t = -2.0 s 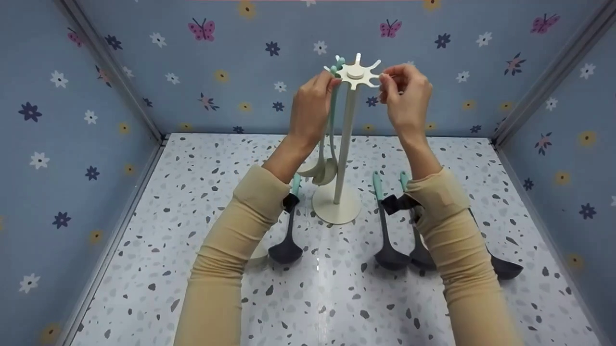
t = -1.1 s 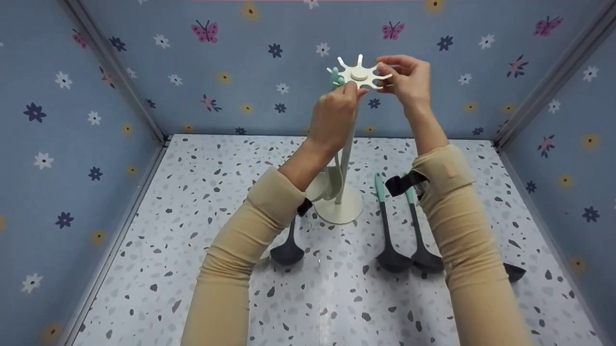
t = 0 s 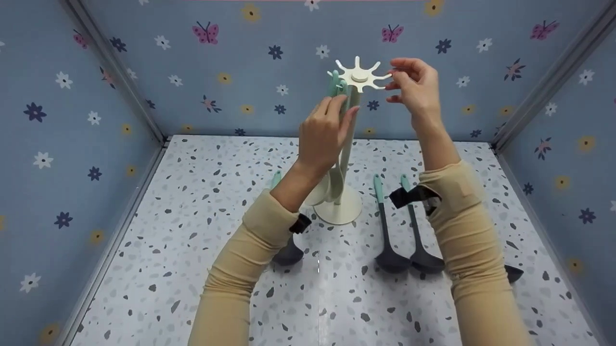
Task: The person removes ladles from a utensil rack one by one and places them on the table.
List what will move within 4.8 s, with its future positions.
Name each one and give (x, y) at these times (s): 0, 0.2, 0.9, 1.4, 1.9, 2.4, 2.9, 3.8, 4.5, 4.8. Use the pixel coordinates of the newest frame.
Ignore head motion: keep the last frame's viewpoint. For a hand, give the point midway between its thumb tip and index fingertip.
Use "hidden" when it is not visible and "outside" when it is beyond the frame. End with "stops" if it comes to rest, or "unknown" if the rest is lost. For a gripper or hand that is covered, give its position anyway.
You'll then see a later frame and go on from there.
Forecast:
cream ladle with mint handle: (332, 92) (332, 92) (332, 92) (332, 92) (332, 92) (326, 138) (326, 139) (320, 137) (305, 134) (290, 136)
left hand: (346, 100) (337, 104) (319, 130) (317, 142) (319, 148) (321, 151) (320, 152) (315, 150) (301, 147) (286, 149)
right hand: (384, 65) (379, 64) (366, 73) stops

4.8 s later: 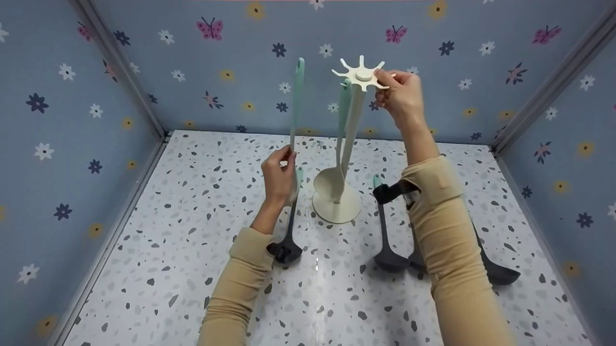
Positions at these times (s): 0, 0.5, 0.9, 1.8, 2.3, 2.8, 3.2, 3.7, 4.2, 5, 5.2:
cream ladle with mint handle: (293, 133) (272, 142) (258, 159) (242, 189) (239, 198) (240, 202) (239, 203) (240, 203) (243, 197) (235, 213) (235, 213)
left hand: (288, 146) (265, 153) (252, 165) (231, 195) (227, 204) (227, 205) (225, 204) (226, 206) (240, 196) (285, 179) (293, 175)

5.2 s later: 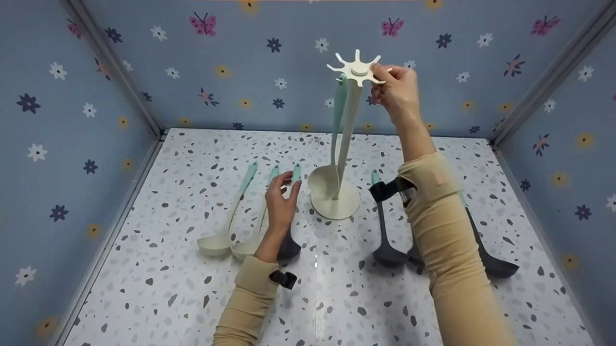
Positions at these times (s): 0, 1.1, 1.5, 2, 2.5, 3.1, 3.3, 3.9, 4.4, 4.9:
cream ladle with mint handle: (334, 138) (334, 138) (335, 138) (331, 139) (329, 142) (320, 143) (311, 141) (269, 146) (239, 158) (223, 176)
left hand: (290, 172) (328, 149) (330, 146) (326, 149) (324, 153) (314, 152) (305, 153) (265, 159) (233, 167) (214, 183)

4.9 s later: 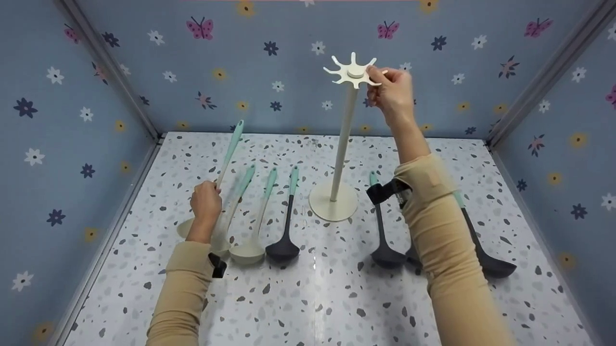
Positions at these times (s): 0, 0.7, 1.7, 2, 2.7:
cream ladle with mint handle: (220, 179) (206, 193) (206, 202) (207, 202) hidden
left hand: (212, 186) (195, 198) (195, 206) (196, 207) unknown

